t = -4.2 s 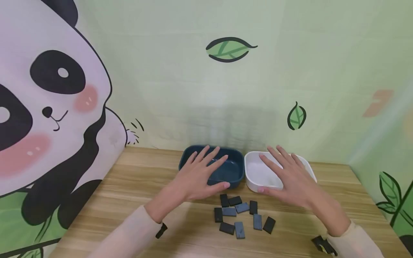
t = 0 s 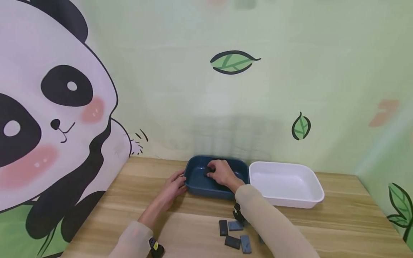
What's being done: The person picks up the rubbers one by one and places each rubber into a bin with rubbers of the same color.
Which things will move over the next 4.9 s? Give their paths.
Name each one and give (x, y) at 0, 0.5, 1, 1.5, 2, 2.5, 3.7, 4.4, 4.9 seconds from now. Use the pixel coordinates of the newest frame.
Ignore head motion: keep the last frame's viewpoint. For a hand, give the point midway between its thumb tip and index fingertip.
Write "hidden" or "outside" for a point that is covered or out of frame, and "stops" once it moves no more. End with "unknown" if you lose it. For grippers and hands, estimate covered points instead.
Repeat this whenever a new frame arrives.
black rectangular rubber: (239, 214) (239, 214) (239, 214) (239, 214) (239, 214) (239, 214) (237, 214) (235, 199) (219, 174)
right hand: (205, 167) (204, 169) (206, 170) (223, 188) (238, 205) (235, 207) (232, 207) (231, 193) (217, 171)

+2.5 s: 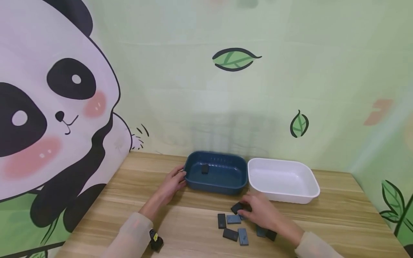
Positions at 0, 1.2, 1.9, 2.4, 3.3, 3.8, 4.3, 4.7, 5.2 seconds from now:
black rectangular rubber: (237, 208) (235, 207) (233, 193) (218, 170) (215, 169) stops
right hand: (234, 201) (230, 201) (230, 188) (216, 166) (212, 165) (212, 166) (212, 167) (213, 184) (218, 212)

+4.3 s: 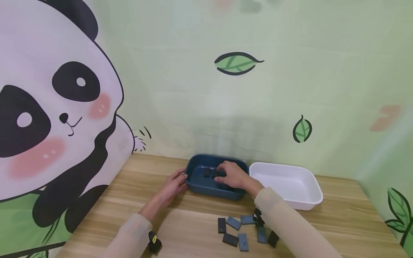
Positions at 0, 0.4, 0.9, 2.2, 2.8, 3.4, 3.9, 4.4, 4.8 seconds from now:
black rectangular rubber: (222, 225) (222, 225) (222, 225) (222, 225) (221, 223) (226, 180) (228, 173) stops
right hand: (213, 171) (214, 188) (218, 216) (218, 219) (218, 215) (222, 177) (225, 170) stops

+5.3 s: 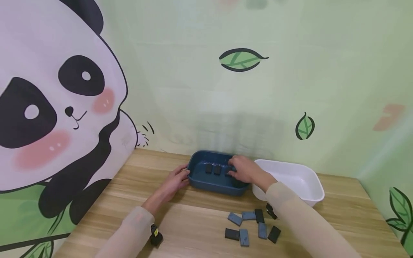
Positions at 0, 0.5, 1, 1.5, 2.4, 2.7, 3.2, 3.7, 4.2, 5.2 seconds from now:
black rectangular rubber: (259, 216) (259, 216) (259, 216) (259, 216) (258, 213) (248, 205) (226, 180) (210, 174) (207, 176) (206, 176)
right hand: (225, 166) (230, 185) (249, 206) (254, 209) (251, 206) (241, 199) (220, 176) (206, 170) (203, 173) (206, 170)

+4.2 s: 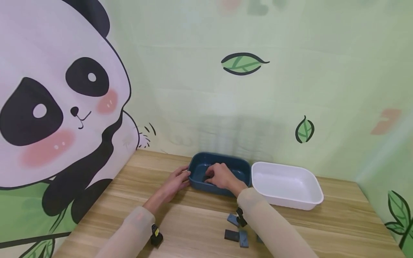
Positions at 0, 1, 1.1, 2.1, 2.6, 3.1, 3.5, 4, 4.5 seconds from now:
black rectangular rubber: (273, 237) (273, 237) (273, 237) (273, 237) (274, 235) (274, 234) (276, 226) (258, 191) (238, 173)
right hand: (203, 175) (206, 172) (210, 168) (259, 215) (264, 230) (264, 229) (265, 220) (251, 188) (231, 170)

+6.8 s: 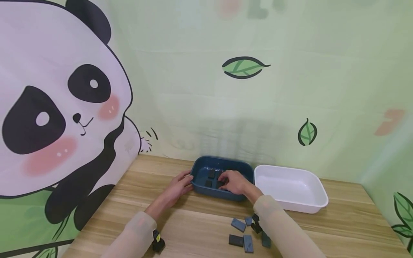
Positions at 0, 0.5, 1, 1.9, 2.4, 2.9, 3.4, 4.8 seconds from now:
black rectangular rubber: (236, 241) (236, 241) (236, 241) (233, 239) (234, 239) (236, 243) (235, 235) (255, 189)
right hand: (216, 181) (215, 175) (217, 191) (226, 231) (226, 232) (230, 236) (230, 228) (249, 186)

